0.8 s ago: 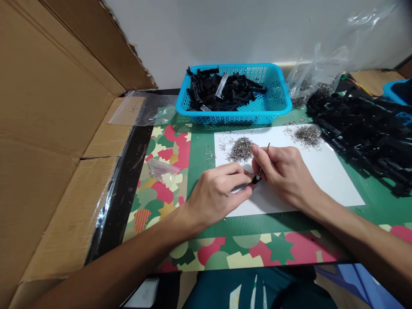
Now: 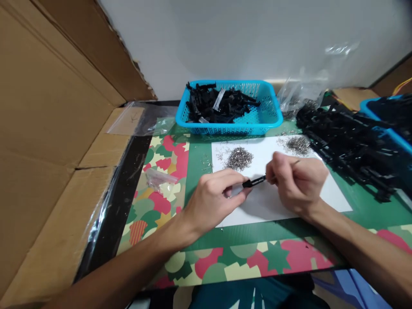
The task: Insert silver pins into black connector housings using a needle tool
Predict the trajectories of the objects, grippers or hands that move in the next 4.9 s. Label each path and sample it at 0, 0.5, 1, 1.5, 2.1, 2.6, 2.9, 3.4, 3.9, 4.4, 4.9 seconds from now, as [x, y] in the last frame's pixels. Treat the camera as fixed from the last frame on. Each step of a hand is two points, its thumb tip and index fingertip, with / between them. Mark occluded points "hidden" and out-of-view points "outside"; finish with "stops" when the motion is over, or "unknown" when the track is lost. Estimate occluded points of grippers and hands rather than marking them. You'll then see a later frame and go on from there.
black connector housing: [253, 182] [244, 164] [244, 171] [243, 169] [241, 166] [243, 161] [241, 159] [247, 176] [252, 181] stops
tiny silver pin: hidden hidden hidden hidden [247, 176] [242, 175] [241, 171] [264, 164] [260, 171] hidden hidden
left hand: [247, 188]/[250, 186] [242, 178]/[236, 173] [244, 184]/[239, 178] [245, 182]/[239, 175] [247, 176]/[246, 180] [241, 170]/[239, 177] [241, 170]/[239, 177] [250, 188]/[250, 168] [254, 194]/[256, 182] stops
right hand: [275, 155]/[275, 186] [282, 137]/[283, 141] [279, 141]/[276, 145] [277, 141]/[275, 143] [251, 177]/[253, 180] [248, 176]/[246, 177] [245, 172]/[244, 176] [268, 165]/[272, 171] [262, 173]/[266, 179] [260, 175]/[270, 183] [287, 133]/[270, 155]

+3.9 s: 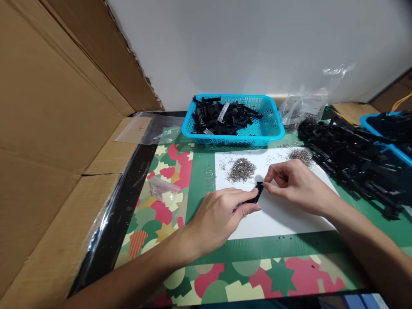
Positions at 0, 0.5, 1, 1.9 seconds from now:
right hand: [266, 185]/[270, 192] [264, 187]/[274, 195] [289, 147]/[274, 167] [269, 159]/[274, 173]

